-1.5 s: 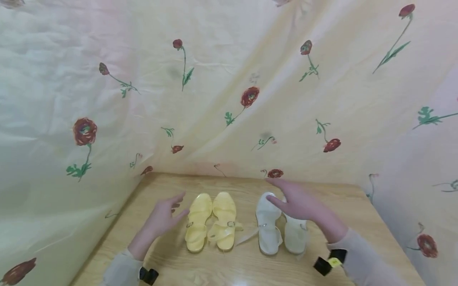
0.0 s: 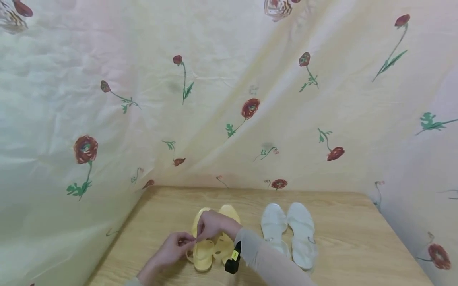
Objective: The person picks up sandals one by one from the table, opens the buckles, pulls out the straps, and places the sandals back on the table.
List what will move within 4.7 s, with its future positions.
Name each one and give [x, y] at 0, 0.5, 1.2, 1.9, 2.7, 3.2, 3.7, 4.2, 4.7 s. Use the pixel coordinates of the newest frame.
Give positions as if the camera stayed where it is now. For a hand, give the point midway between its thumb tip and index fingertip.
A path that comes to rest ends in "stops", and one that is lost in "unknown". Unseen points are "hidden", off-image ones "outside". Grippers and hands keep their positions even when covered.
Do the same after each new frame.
right hand: [206, 241] [208, 245] [206, 245] [206, 245] [211, 246] [208, 249] [207, 247] [209, 251] [208, 247]

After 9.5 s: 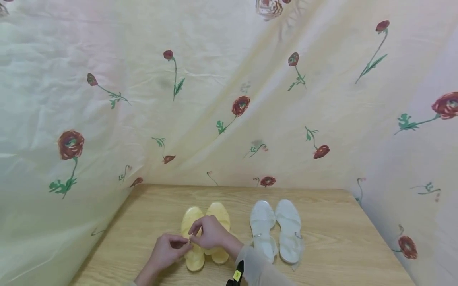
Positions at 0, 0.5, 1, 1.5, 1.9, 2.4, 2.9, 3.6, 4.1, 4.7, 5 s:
right hand: [197, 238] [197, 244] [199, 243] [198, 241] [200, 244] [205, 241] [201, 243] [203, 242] [205, 246] stops

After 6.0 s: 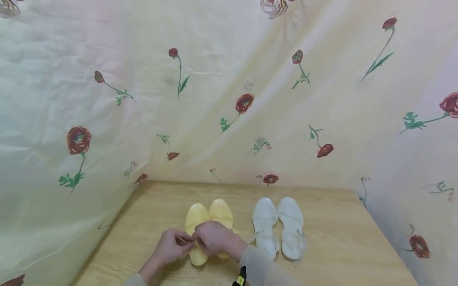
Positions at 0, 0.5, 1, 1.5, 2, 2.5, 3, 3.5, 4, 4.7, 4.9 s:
left hand: [203, 243] [201, 242] [197, 230] [192, 230] [186, 236] [202, 236] [201, 237] [198, 236] stops
right hand: [209, 242] [213, 234] [203, 229] [202, 226] [205, 235] [204, 238] [204, 238] [203, 236] [204, 235] [201, 234] [200, 236]

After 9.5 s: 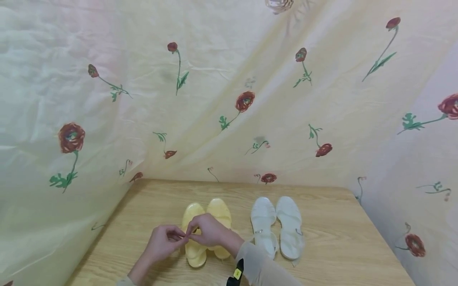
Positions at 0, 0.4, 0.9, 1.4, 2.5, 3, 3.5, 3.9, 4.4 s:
right hand: [195, 237] [197, 235] [199, 237] [196, 236] [199, 236] [201, 233] [200, 236] [206, 234] [207, 221]

